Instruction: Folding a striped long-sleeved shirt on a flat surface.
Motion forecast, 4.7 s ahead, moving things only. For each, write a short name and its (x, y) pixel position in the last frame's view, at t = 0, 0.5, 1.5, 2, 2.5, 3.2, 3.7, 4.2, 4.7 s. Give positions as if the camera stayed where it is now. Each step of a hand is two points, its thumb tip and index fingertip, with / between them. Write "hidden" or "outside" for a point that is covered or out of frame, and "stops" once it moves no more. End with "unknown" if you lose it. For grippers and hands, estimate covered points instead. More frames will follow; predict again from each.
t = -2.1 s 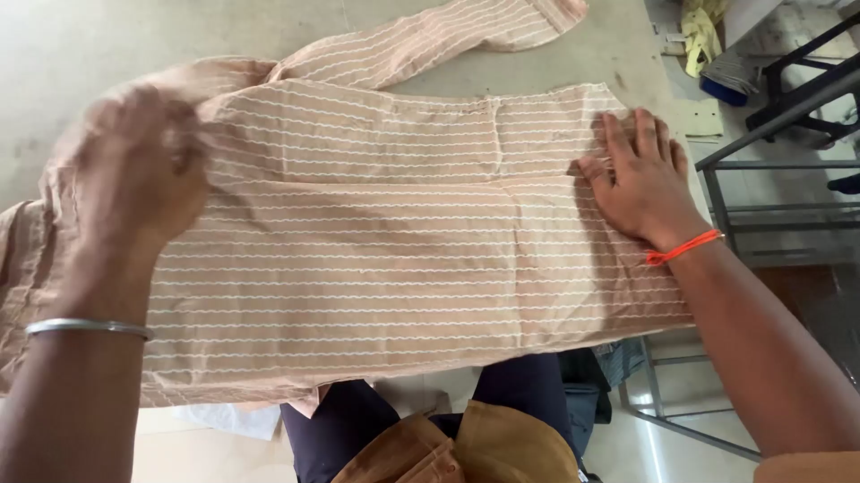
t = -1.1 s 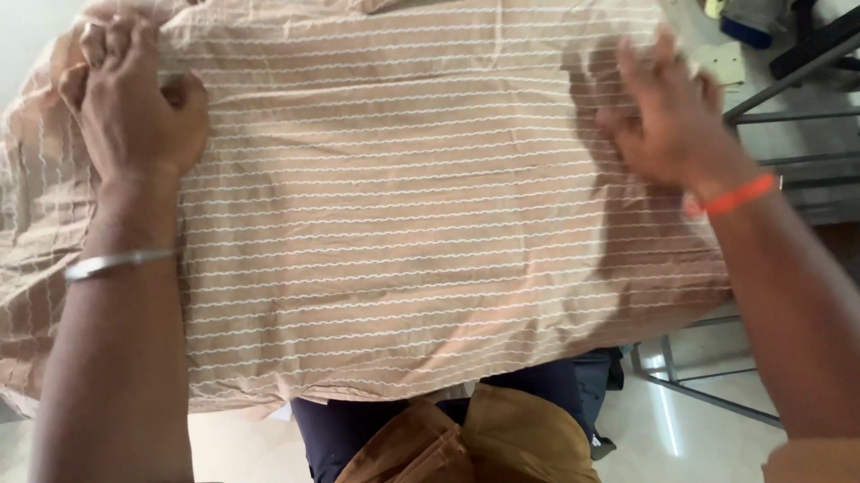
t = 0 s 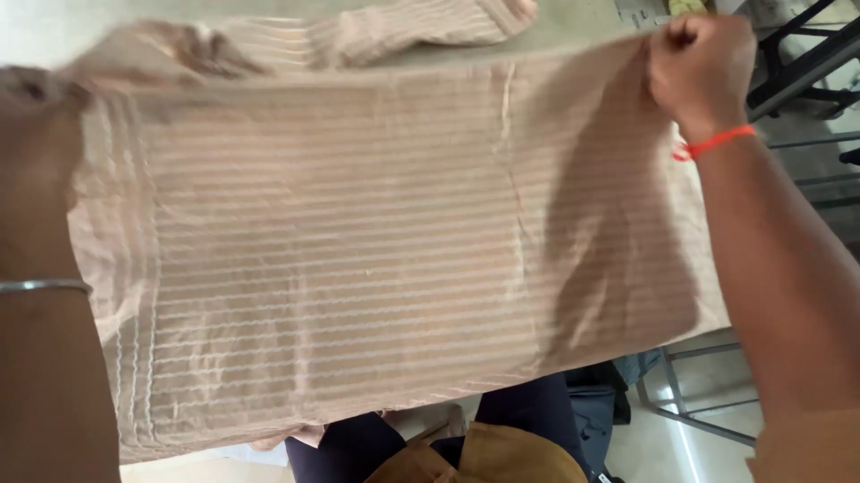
peach striped long-sleeved shirt: (383, 241) (364, 246) (364, 246) (364, 249) (370, 242) (399, 240) (384, 233) (375, 234) (366, 229)
left hand: (99, 99)/(79, 97) (133, 129)/(22, 58) (206, 272)/(131, 214) (64, 323)/outside (130, 180)/(121, 125) (281, 58)/(237, 43) (175, 58)/(163, 62) (236, 204)/(191, 156) (126, 247)/(46, 195)
right hand: (652, 52)/(652, 63) (552, 151)/(588, 74) (562, 214)/(584, 144) (663, 242)/(712, 202) (675, 234)/(688, 212) (663, 228)/(673, 212) (686, 220)/(699, 203) (671, 204)/(688, 151) (651, 292)/(691, 224)

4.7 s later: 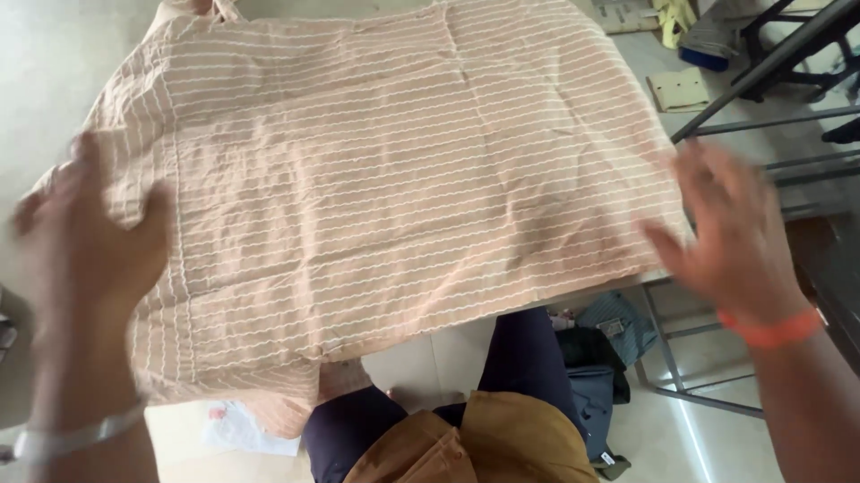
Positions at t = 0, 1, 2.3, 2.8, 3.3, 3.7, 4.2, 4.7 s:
peach striped long-sleeved shirt: (376, 181) (371, 184) (365, 155) (374, 160) (366, 158) (361, 148) stops
left hand: (163, 186)/(90, 139) (113, 439)/(88, 424) (88, 235)/(86, 221) (101, 239)/(107, 217) (268, 253)/(260, 192) (444, 261)/(442, 197) (442, 258)/(436, 196) (436, 260)/(437, 203)
right hand: (636, 224)/(670, 161) (654, 269)/(649, 269) (639, 149)/(647, 138) (646, 145)/(658, 143) (635, 133)/(650, 120) (549, 199)/(559, 143) (579, 160)/(582, 114) (595, 182)/(607, 135)

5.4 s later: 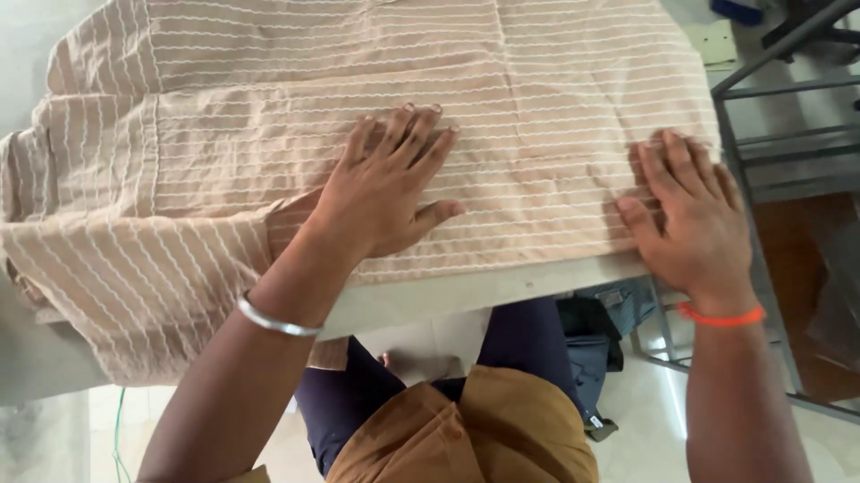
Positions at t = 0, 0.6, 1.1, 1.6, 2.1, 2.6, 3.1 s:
left hand: (456, 209)/(443, 133) (440, 174)/(410, 96) (422, 181)/(406, 103) (436, 180)/(408, 103) (402, 162)/(378, 100) (350, 138)/(297, 61) (382, 195)/(327, 63)
right hand: (620, 200)/(635, 146) (658, 208)/(710, 132) (444, 234)/(434, 151) (604, 139)/(638, 70) (402, 153)/(396, 93) (384, 153)/(377, 95) (387, 144)/(383, 84)

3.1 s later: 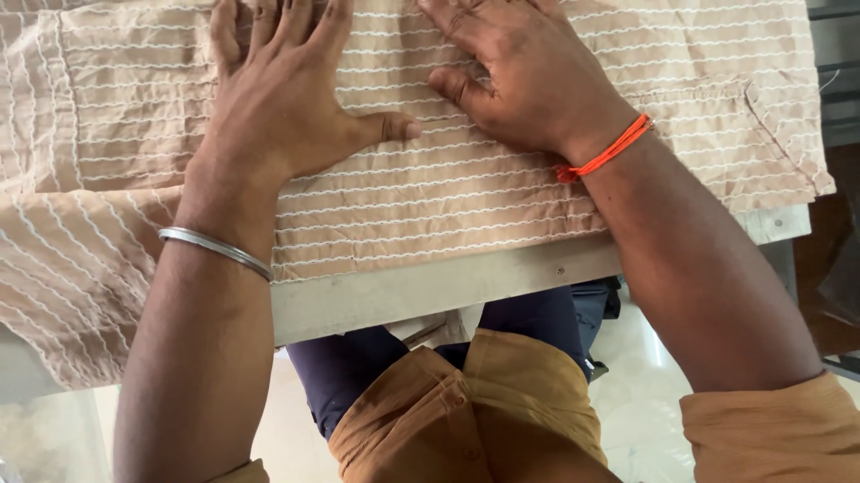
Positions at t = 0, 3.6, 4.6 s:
right hand: (429, 80)/outside (514, 5)/(534, 4) (514, 1)/outside

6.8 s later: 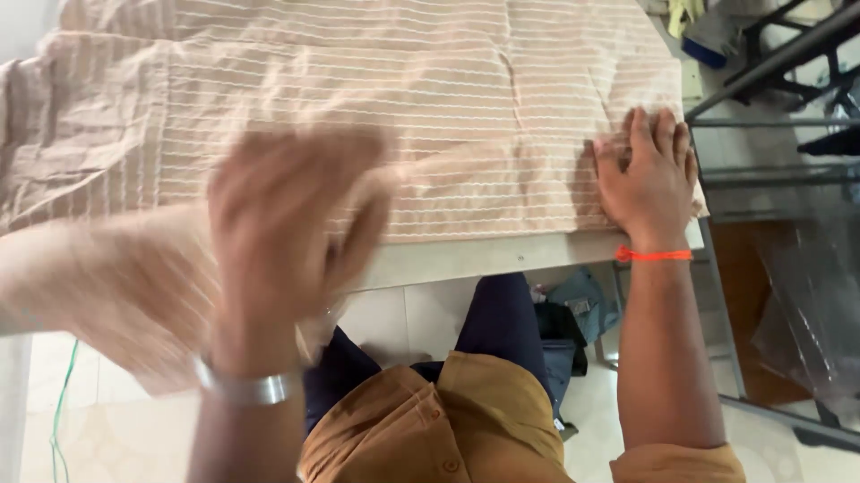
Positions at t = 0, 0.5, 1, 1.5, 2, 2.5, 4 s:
peach striped long-sleeved shirt: (370, 101) (370, 130) (370, 130) (370, 118) (360, 121) (374, 122) (374, 114)
left hand: (368, 172)/(368, 156) (153, 375)/(111, 365) (237, 338)/(192, 316) (305, 366)/(306, 350) (249, 322)/(243, 309) (235, 285)/(227, 244) (167, 218)/(160, 213)
right hand: (598, 140)/(640, 106) (600, 142)/(639, 110) (601, 140)/(641, 110) (600, 141)/(651, 98) (539, 261)/(559, 248) (404, 364)/(435, 274) (641, 417)/(634, 395)

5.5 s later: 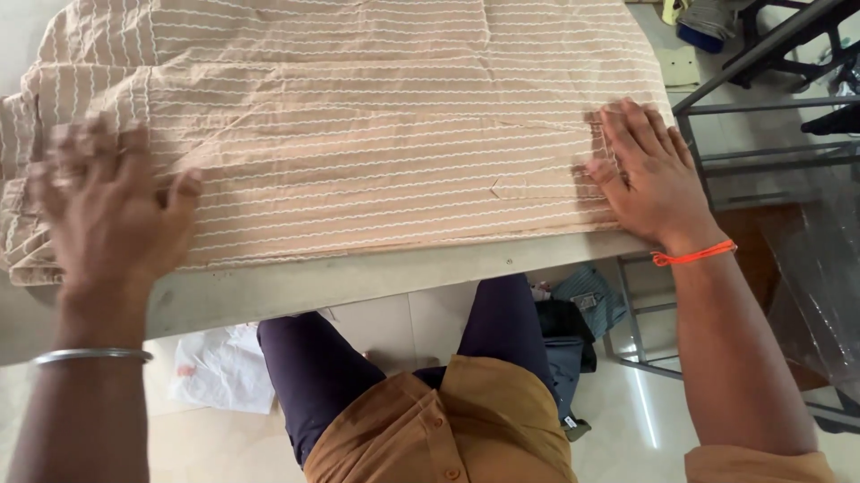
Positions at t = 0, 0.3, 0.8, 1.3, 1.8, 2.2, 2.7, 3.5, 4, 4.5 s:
peach striped long-sleeved shirt: (349, 121) (356, 116) (361, 99) (353, 105) (355, 118) (375, 122) (372, 120) (366, 117) (364, 114) (361, 111)
left hand: (197, 170)/(145, 112) (146, 153)/(52, 105) (155, 116)/(67, 66) (139, 90)/(66, 41) (56, 62)/(22, 30) outside unknown
right hand: (593, 161)/(606, 109) (593, 163)/(606, 111) (594, 164)/(611, 114) (573, 198)/(601, 149) (578, 209)/(603, 162) (500, 199)/(543, 105) (376, 230)/(338, 178) (405, 238)/(368, 185) (402, 242)/(364, 183) (407, 232)/(373, 173)

